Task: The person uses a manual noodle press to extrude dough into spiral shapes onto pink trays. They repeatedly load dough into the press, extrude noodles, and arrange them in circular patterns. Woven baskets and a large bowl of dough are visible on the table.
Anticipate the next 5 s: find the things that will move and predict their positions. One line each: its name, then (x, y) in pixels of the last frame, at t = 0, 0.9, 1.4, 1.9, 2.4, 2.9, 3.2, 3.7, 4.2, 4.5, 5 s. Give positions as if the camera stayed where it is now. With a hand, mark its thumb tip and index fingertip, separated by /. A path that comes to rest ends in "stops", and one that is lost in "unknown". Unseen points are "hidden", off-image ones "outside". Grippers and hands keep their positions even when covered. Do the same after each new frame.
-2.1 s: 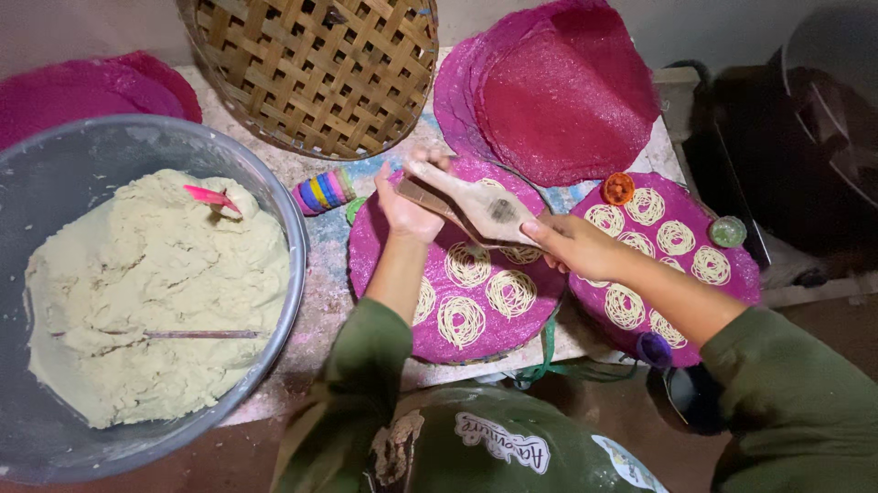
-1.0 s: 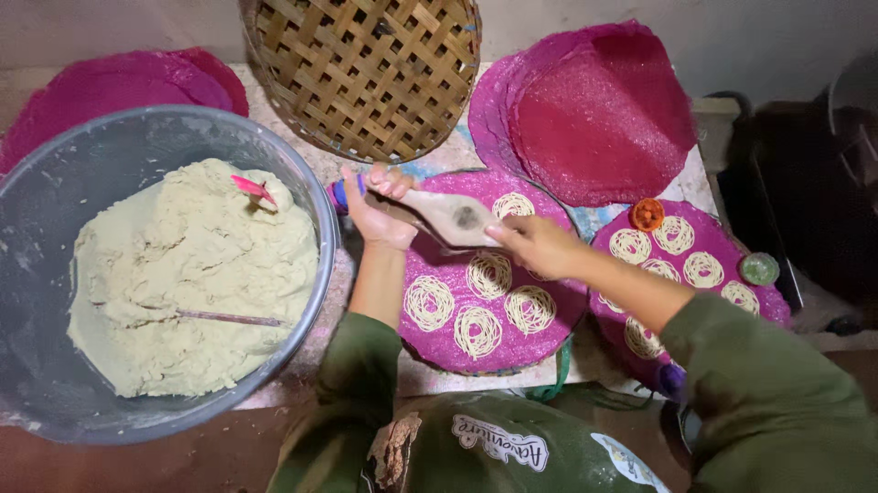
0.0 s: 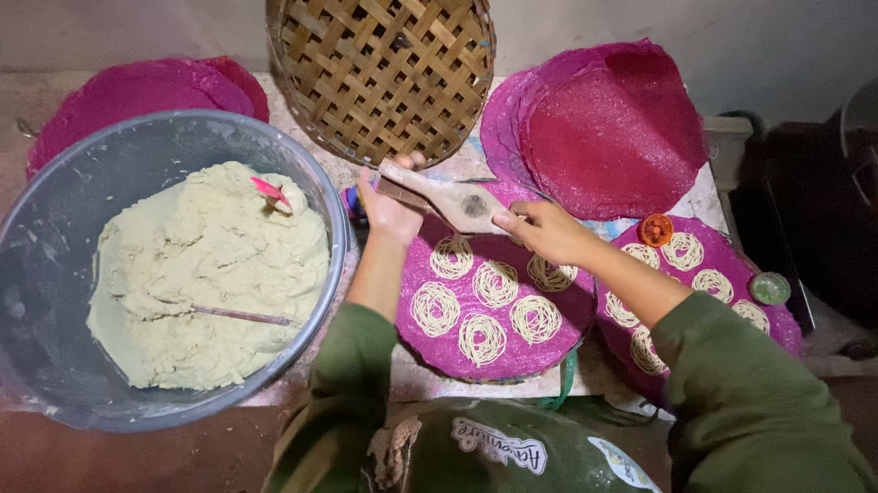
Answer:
wooden noodle press: (462, 208) (442, 262) (377, 443) (150, 310) (10, 316) outside (126, 292) (81, 272) (107, 249) (124, 256) (62, 242)
long thin dough knife: (233, 314) (233, 314) (233, 314) (233, 314) (224, 295) (214, 277) (180, 290) (74, 274) (176, 287) (214, 237) (272, 272)
left hand: (365, 172)/(399, 172) (470, 281)/(465, 252) (312, 432)/(323, 411) (196, 359)/(211, 353) (61, 327)/(21, 313) (40, 301)/outside (163, 301)/(100, 251) (128, 279)/(36, 235) (134, 274)/(104, 228) (154, 302)/(169, 272) (113, 269)/(129, 246)
right hand: (497, 218)/(517, 239) (509, 302)/(510, 267) (425, 457)/(452, 416) (212, 220)/(165, 216) (245, 277)/(252, 259) (253, 271)/(261, 268) (224, 290)/(239, 284) (153, 295)/(112, 263) (215, 302)/(197, 276) (265, 253)/(244, 223) (295, 280)/(282, 261)

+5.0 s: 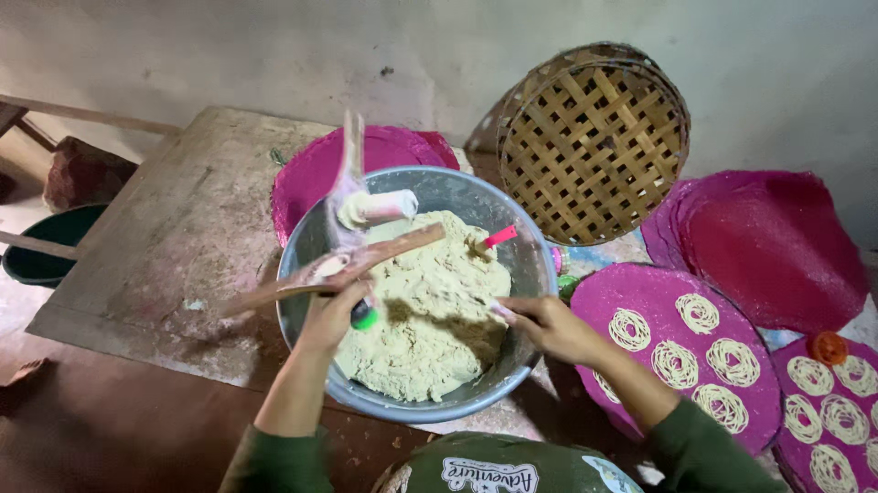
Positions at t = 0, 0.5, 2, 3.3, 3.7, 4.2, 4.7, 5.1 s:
wooden noodle press: (340, 246) (421, 309) (304, 212) (720, 405) (816, 441) (786, 419) (727, 396) (692, 364)
long thin dough knife: (491, 307) hidden (431, 324) (429, 331) stops
round tray with pink liner: (675, 359) (675, 359) (675, 359) (658, 363) (631, 361) (632, 352) (664, 349) (664, 349)
left hand: (374, 276)/(374, 261) (445, 341)/(439, 279) (343, 256)/(341, 238) (634, 324)/(628, 288) (556, 322)/(555, 308) (565, 380)/(532, 352) (621, 343)/(630, 330) (597, 274)/(619, 281)
right hand: (510, 318)/(494, 299) (471, 335)/(467, 316) (460, 349)/(441, 311) outside/(708, 439) outside/(769, 463) (752, 477)/(737, 442) (785, 456)/(716, 441) (742, 385)/(715, 435)

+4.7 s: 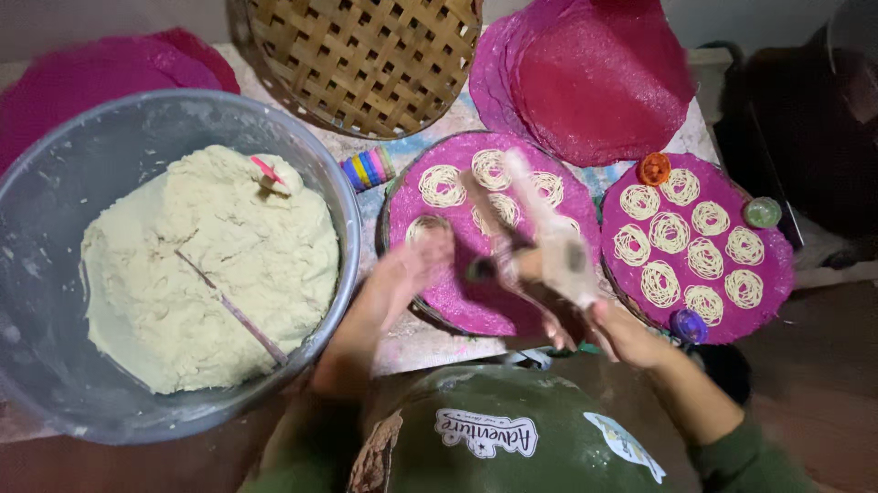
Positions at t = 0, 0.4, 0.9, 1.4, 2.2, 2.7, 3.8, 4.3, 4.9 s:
wooden noodle press: (549, 263) (510, 245) (489, 228) (485, 217) (515, 261) (520, 281) (540, 259) (589, 242) (567, 260)
left hand: (427, 254)/(449, 228) (396, 179)/(420, 179) (381, 171)/(401, 175) (376, 158)/(400, 160) (391, 228)/(427, 194) (408, 222)/(430, 237) (470, 240)/(494, 253) (481, 252)/(469, 203) (467, 191)/(485, 215)
right hand: (594, 307)/(548, 307) (555, 252)/(547, 300) (529, 242)/(549, 281) (525, 233)/(542, 264) (560, 271)/(558, 318) (566, 294)/(583, 336) (588, 275)/(599, 299) (635, 266)/(619, 299) (612, 274)/(622, 308)

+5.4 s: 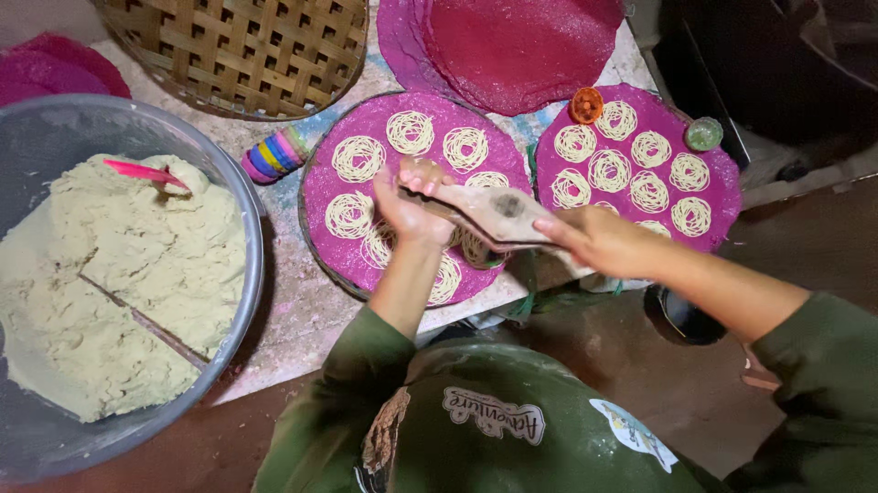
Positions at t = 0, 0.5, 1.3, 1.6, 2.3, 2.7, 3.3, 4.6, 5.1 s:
wooden noodle press: (495, 215) (511, 193) (606, 201) (454, 269) (282, 383) (272, 356) (263, 350) (288, 375) (95, 407)
red round mesh sheet: (519, 38) (519, 38) (519, 38) (519, 38) outside (421, 113) (408, 200) stops
magenta round mesh sheet: hidden hidden hidden hidden (477, 52) (520, 39) (514, 64) stops
left hand: (385, 165)/(405, 182) (450, 178)/(482, 194) (410, 163)/(391, 101) (472, 282)/(474, 238) (327, 337)/(306, 302) (310, 326)/(289, 284) (299, 322)/(282, 270) (304, 364)/(356, 329) (135, 448)/(173, 399)
right hand: (540, 224)/(554, 247) (555, 210)/(559, 220) (622, 248)/(585, 265) (535, 210)/(512, 217) (494, 27)/(496, 29) (435, 216)/(426, 205) (416, 306)/(419, 277) (349, 328)/(316, 259) (243, 319)/(230, 287)

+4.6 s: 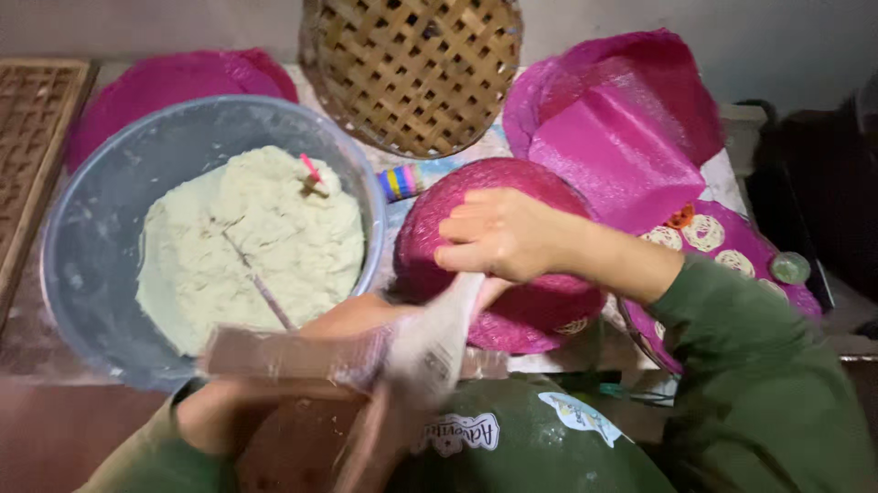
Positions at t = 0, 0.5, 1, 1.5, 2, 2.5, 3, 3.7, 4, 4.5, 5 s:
wooden noodle press: (405, 359) (249, 336) (125, 283) (125, 269) (143, 262) (72, 277) (58, 273) (121, 278) (106, 252) (121, 251) (180, 283)
long thin dough knife: (259, 282) (259, 282) (285, 304) (215, 202) (223, 205) (207, 274) (259, 281) (205, 243) (200, 282) (206, 282) (234, 252)
left hand: (415, 355)/(465, 339) (261, 381)/(300, 351) (162, 310)/(155, 290) (166, 291)/(153, 277) (163, 312)/(170, 287) (119, 283)/(77, 263) (108, 270)/outside (176, 279)/(136, 248) (149, 259)/(113, 232) (156, 250)/(101, 221) (216, 284)/(176, 232)
right hand: (469, 334)/(455, 270) (386, 300)/(386, 272) (272, 314)/(291, 298) (286, 206)/(245, 192) (270, 212)/(238, 192) (250, 269)/(219, 257) (293, 272)/(284, 268) (264, 239)/(247, 233) (241, 294)/(213, 271) (229, 294)/(202, 278) (229, 288)/(220, 271)

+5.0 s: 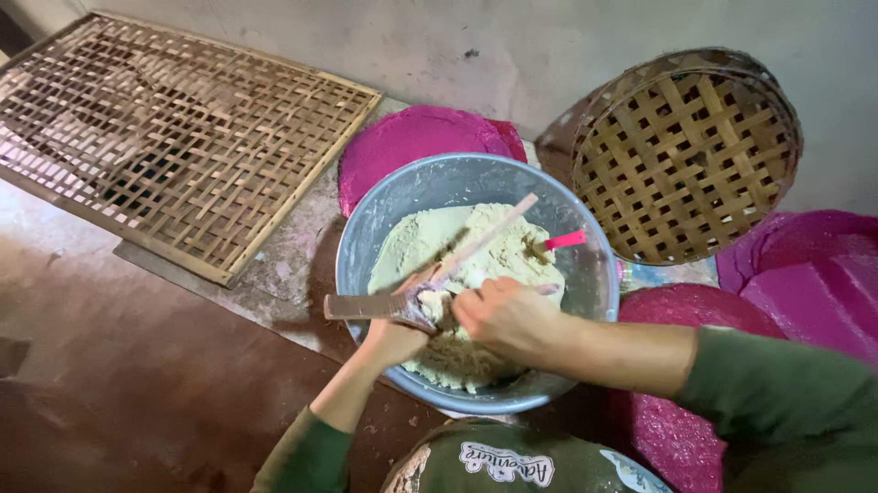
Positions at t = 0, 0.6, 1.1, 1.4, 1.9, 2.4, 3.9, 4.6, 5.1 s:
wooden noodle press: (425, 294) (413, 283) (387, 267) (380, 247) (336, 226) (598, 354) (734, 418) (754, 394) (739, 382)
long thin dough knife: (501, 292) (469, 294) (476, 286) (447, 296) (460, 311) hidden (454, 317) stops
left hand: (451, 306)/(442, 252) (438, 299)/(425, 243) (414, 284)/(396, 240) (402, 261)/(386, 232) (365, 244)/(355, 232) (566, 395)/(577, 344) (625, 321)/(645, 323) (654, 293)/(678, 297) (637, 347)/(635, 346)
right hand: (484, 320)/(479, 302) (523, 307)/(509, 296) (508, 301)/(490, 281) (461, 315)/(443, 281) (478, 332)/(458, 308) (703, 323)/(709, 236) (789, 446)/outside (804, 427)/(797, 467) (790, 415)/(767, 436)

